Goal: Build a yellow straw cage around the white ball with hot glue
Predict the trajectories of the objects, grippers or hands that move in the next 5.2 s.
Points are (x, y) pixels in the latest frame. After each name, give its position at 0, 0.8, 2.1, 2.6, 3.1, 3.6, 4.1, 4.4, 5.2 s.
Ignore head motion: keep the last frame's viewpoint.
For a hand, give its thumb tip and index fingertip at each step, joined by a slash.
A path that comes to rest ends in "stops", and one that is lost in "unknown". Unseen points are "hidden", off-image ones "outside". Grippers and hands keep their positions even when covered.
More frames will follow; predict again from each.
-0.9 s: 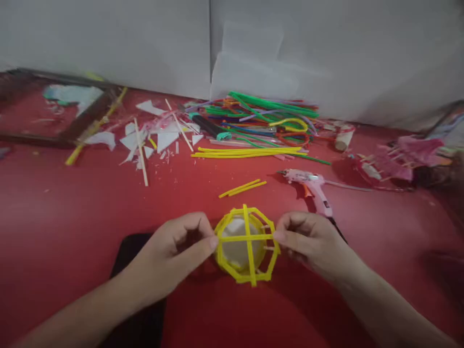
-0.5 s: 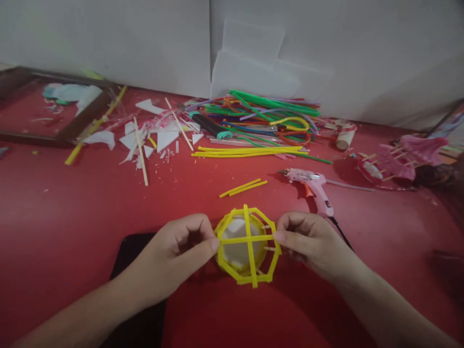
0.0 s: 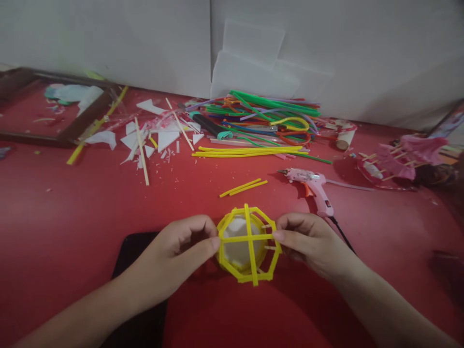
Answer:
yellow straw cage with white ball: (249, 245) (251, 216) (251, 227) (249, 235) stops
yellow straw crosspiece: (248, 238) (251, 217) (251, 227) stops
left hand: (221, 241)/(209, 252) (223, 218)/(219, 224) (228, 230)/(217, 235) (230, 237)/(215, 241) (225, 234)/(215, 244) stops
right hand: (268, 232)/(277, 243) (275, 221)/(279, 223) (275, 227)/(280, 230) (271, 232)/(279, 237) stops

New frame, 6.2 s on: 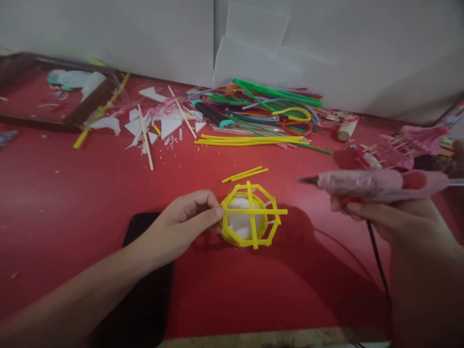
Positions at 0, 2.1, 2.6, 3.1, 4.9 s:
yellow straw crosspiece: (254, 212) (245, 186) (246, 187) (246, 188) (247, 191)
pink hot glue gun: (377, 187) hidden hidden (332, 196) hidden
left hand: (229, 212)/(216, 219) (220, 197)/(208, 207) stops

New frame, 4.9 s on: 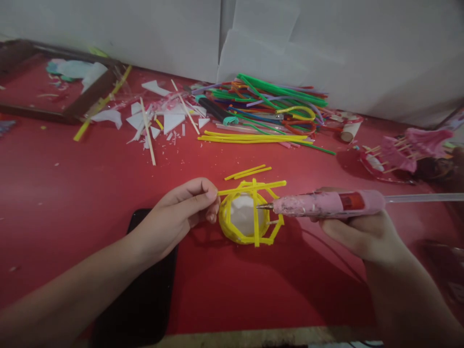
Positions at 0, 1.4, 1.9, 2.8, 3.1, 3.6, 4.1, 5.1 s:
yellow straw crosspiece: (252, 189) (252, 189) (251, 197) (254, 200) (256, 203) (255, 204) (252, 206) (253, 209)
left hand: (225, 194)/(212, 205) (225, 195)/(211, 206) (218, 199)/(212, 211) (221, 201)/(215, 216) (228, 203)/(218, 216) (229, 201)/(213, 214) (221, 196)/(212, 213) (227, 204)/(214, 222)

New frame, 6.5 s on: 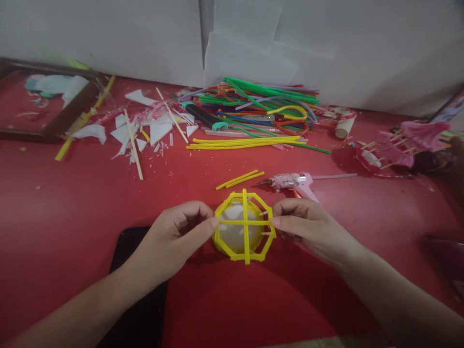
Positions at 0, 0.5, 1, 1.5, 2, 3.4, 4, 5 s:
yellow straw cage with white ball: (244, 226) (243, 226) (247, 229) (245, 232) (245, 228) (247, 233) (246, 235) (242, 238)
yellow straw crosspiece: (245, 222) (244, 223) (248, 226) (245, 231) (248, 227) (251, 233) (251, 235) (245, 236)
left hand: (218, 223)/(209, 234) (219, 223)/(207, 233) (220, 226)/(208, 211) (243, 272)/(215, 192) (234, 252)/(221, 195) (235, 259)/(231, 202) (238, 262)/(235, 202) unknown
right hand: (266, 220)/(276, 228) (266, 222)/(280, 229) (271, 219)/(281, 223) (276, 216)/(264, 205) (280, 230)/(261, 210) (245, 276)/(260, 196) (265, 275)/(249, 240) (300, 205)/(298, 220)

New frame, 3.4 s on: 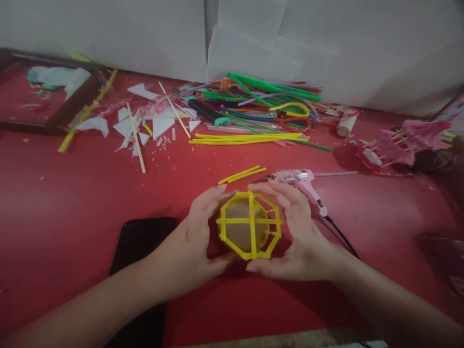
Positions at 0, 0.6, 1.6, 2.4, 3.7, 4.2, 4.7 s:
pink hot glue gun: (297, 181) (297, 181) (297, 181) (296, 181) (332, 231) (325, 227) (325, 227)
right hand: (246, 267)/(262, 189) (266, 265)/(252, 230) (301, 199)/(299, 213) (304, 200)/(320, 205) (310, 242)/(311, 240) (310, 242)/(305, 235) (308, 242)/(306, 236)

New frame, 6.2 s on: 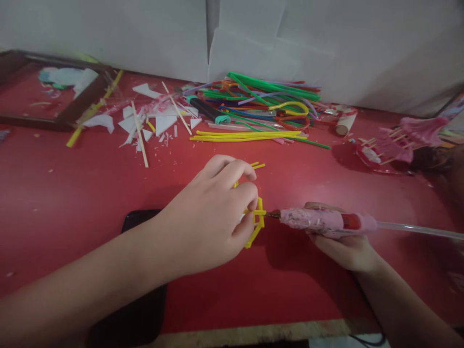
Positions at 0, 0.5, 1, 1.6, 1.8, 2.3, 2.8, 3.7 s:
yellow straw cage with white ball: (253, 217) (254, 218) (241, 217) (241, 217) (241, 217) (234, 217) (231, 213) (230, 206)
yellow straw crosspiece: (257, 213) (258, 214) hidden hidden hidden (236, 210) (233, 206) (230, 205)
pink hot glue gun: (324, 221) (333, 213) (332, 212) (330, 211) (330, 211) (334, 209) stops
left hand: (251, 205)/(248, 212) (250, 207)/(247, 214) (255, 243)/(267, 215) (255, 253)/(260, 216) (257, 256)/(265, 223) (227, 283)/(260, 195) (229, 261)/(244, 191) (227, 232)/(221, 174)
right hand: (310, 233)/(313, 240) (322, 227)/(308, 219) unknown

